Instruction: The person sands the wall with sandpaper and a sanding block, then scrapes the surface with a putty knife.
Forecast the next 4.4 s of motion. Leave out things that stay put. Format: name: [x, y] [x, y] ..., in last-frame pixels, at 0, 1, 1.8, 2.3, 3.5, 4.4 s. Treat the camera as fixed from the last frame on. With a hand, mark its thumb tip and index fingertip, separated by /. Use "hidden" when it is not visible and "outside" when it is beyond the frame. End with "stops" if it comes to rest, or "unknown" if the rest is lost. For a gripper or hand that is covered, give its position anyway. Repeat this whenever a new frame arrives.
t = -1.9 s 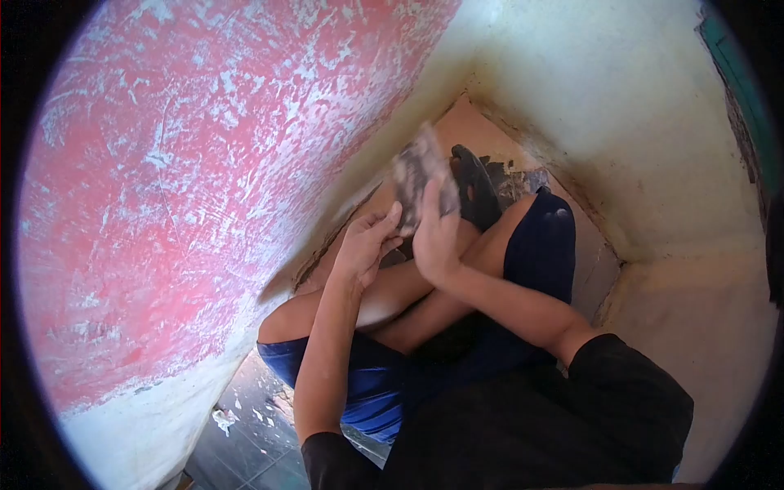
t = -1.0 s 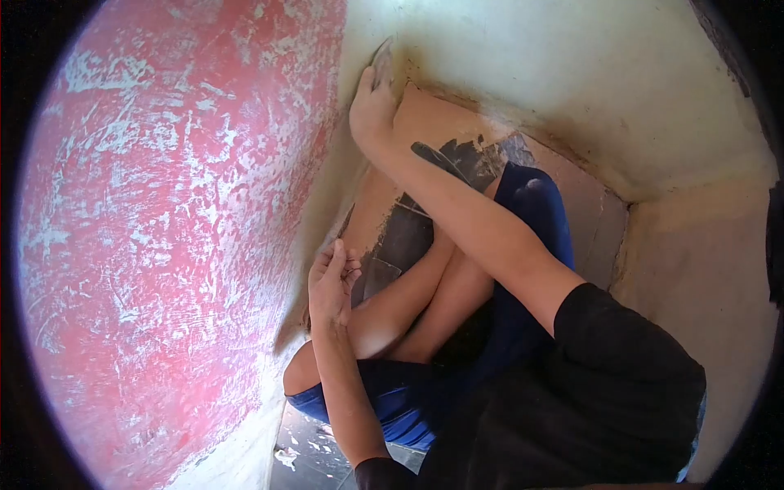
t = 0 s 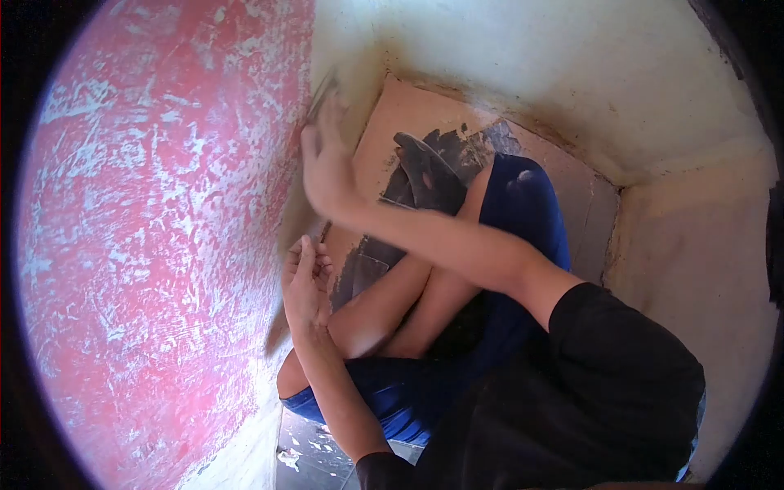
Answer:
worn gray folded sandpaper: [322, 98] [323, 96] [327, 71] [334, 65] [348, 70] [352, 65]
right hand: [309, 125]/[334, 93] [309, 121]/[334, 93] [321, 91]/[342, 67] [320, 88]/[338, 60] [349, 99]/[360, 57] [347, 97]/[362, 63]

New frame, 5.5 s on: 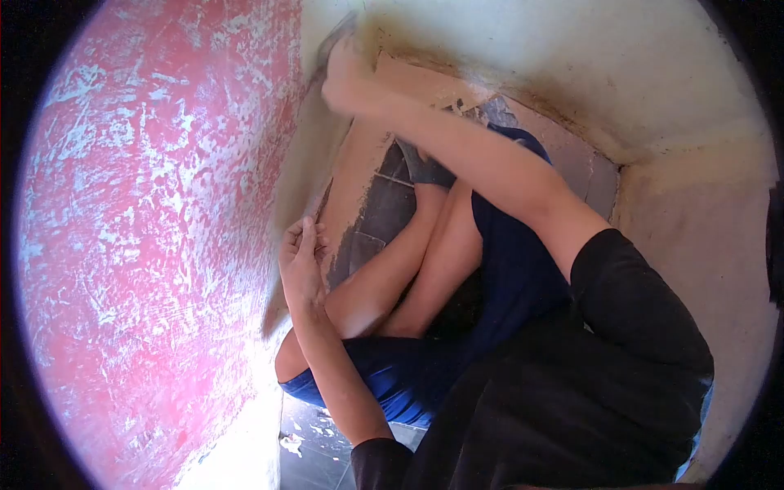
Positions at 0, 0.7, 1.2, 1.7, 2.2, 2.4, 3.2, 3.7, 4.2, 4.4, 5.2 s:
worn gray folded sandpaper: [336, 42] [307, 65] [329, 40] [327, 40] [297, 90] [346, 39] [312, 64] [349, 26] [324, 43] [355, 16] [313, 58]
left hand: [309, 221]/[315, 223] [311, 216]/[316, 217] [306, 221]/[312, 221] [312, 217]/[316, 220] [310, 218]/[312, 221] [306, 219]/[309, 223] [316, 220]/[317, 221] [319, 221]/[319, 222] [322, 221]/[320, 223] stops
right hand: [335, 73]/[347, 31] [316, 108]/[323, 56] [327, 75]/[340, 31] [329, 84]/[337, 40] [321, 118]/[319, 68] [342, 72]/[350, 39] [332, 95]/[334, 46] [347, 60]/[354, 26] [334, 80]/[332, 37] [352, 53]/[357, 21] [331, 86]/[328, 52]

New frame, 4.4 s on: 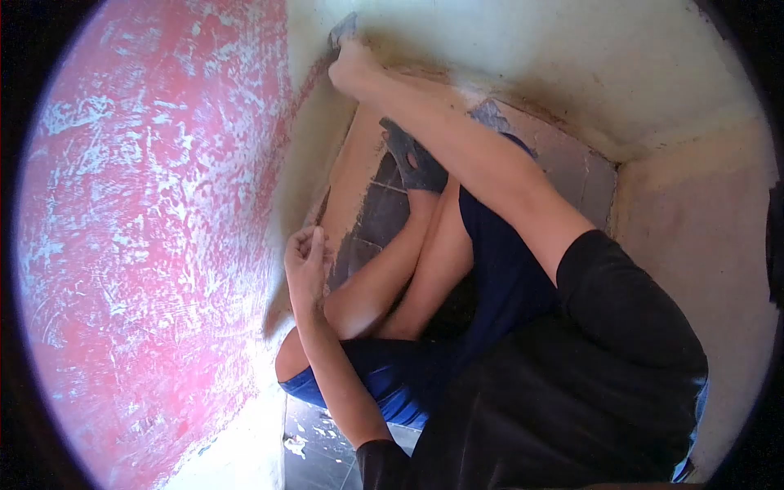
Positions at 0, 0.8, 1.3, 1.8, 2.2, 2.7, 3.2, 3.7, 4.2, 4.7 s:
worn gray folded sandpaper: [342, 32] [303, 75] [292, 119] [342, 187] [337, 181] [349, 180] [336, 162] [315, 111] [316, 101] [311, 104]
left hand: [318, 229]/[317, 231] [321, 229]/[318, 229] [320, 226]/[315, 227] [326, 221]/[319, 206] [321, 185]/[317, 172] [329, 187]/[311, 178] [324, 153]/[311, 165] [311, 90]/[297, 108] [305, 98]/[307, 99] [296, 99]/[303, 106]
right hand: [340, 68]/[345, 36] [321, 101]/[317, 69] [309, 155]/[296, 111] [347, 180]/[354, 179] [344, 161]/[342, 158] [346, 149]/[342, 138] [340, 126]/[342, 122] [312, 101]/[320, 114] [305, 91]/[315, 104] [302, 92]/[310, 101]

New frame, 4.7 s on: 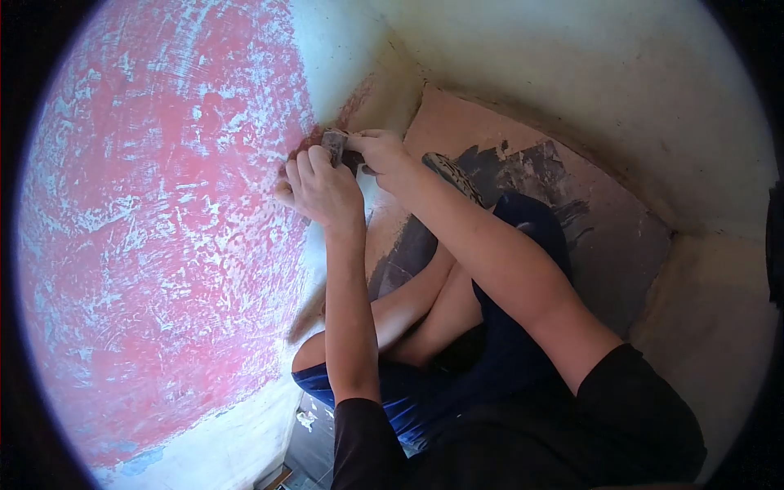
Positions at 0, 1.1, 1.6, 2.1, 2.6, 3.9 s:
worn gray folded sandpaper: [339, 152] [312, 164] [314, 169] [315, 162] [321, 152] [340, 144]
left hand: [322, 150]/[328, 159] [286, 159]/[292, 161] [298, 152]/[289, 167] [292, 156]/[296, 164] [299, 147]/[300, 154] [317, 135]/[318, 144]
right hand: [333, 135]/[342, 143] [314, 130]/[319, 135] [309, 134]/[312, 141] [307, 137]/[318, 140] [311, 130]/[321, 132] [331, 120]/[340, 125]

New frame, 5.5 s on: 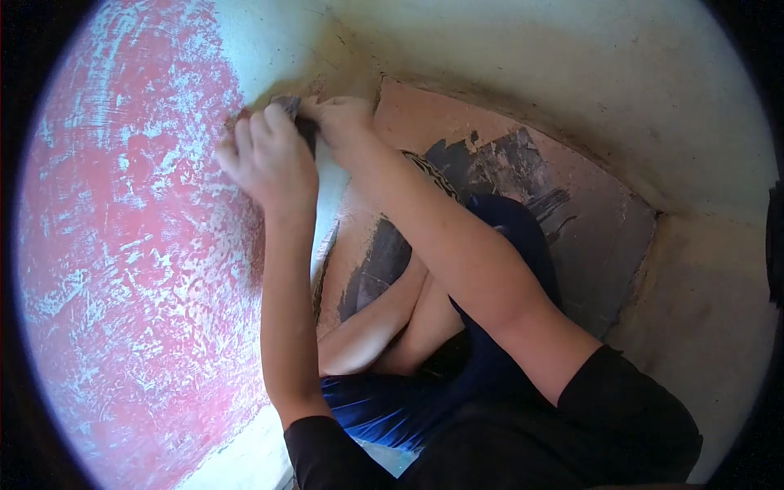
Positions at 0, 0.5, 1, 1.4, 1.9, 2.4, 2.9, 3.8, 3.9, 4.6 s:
worn gray folded sandpaper: [294, 118] [252, 212] [276, 150] [326, 101] [294, 115] [277, 178] [326, 89] [276, 165] stops
left hand: [276, 120]/[282, 125] [229, 205]/[219, 214] [251, 144]/[246, 150] [307, 98]/[310, 97] [278, 126]/[285, 125] [251, 182]/[256, 180] [304, 82]/[306, 80] [253, 169]/[258, 164] [250, 171]/[256, 170] [252, 172]/[258, 173]
right hand: [290, 105]/[305, 111] [242, 186]/[266, 188] [269, 123]/[279, 135] [322, 92]/[318, 92] [291, 98]/[296, 107] [272, 149]/[275, 154] [313, 84]/[319, 77] [272, 138]/[277, 144] [266, 139]/[273, 150] [267, 134]/[274, 142]

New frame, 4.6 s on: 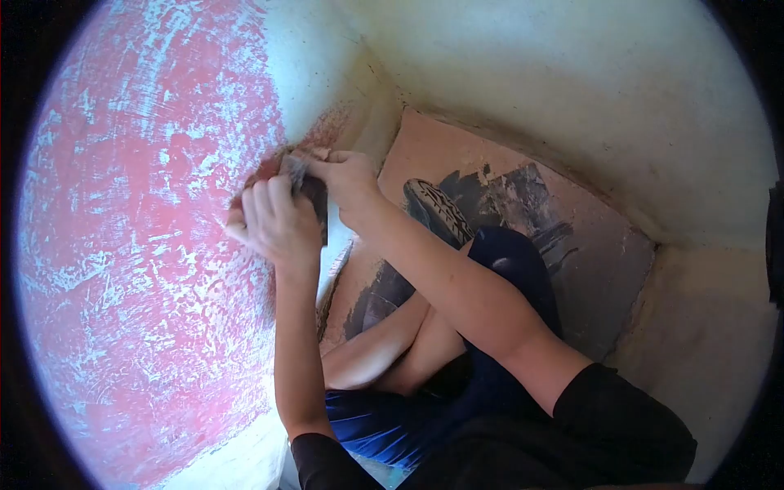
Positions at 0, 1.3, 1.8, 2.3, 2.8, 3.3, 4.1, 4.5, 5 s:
worn gray folded sandpaper: [306, 187] [310, 167] [342, 88] [315, 130] [299, 193] [320, 112] [317, 111] [307, 118] [299, 175]
left hand: [284, 186]/[289, 188] [290, 174]/[299, 173] [320, 97]/[325, 92] [296, 141]/[303, 139] [283, 203]/[288, 198] [304, 125]/[309, 123] [303, 124]/[307, 124] [285, 129]/[291, 130] [284, 186]/[291, 193]
right hand: [298, 152]/[304, 160] [305, 145]/[315, 159] [335, 88]/[341, 98] [310, 117]/[324, 133] [298, 173]/[307, 187] [317, 107]/[325, 125] [313, 107]/[317, 117] [304, 107]/[325, 131] [295, 160]/[322, 180]

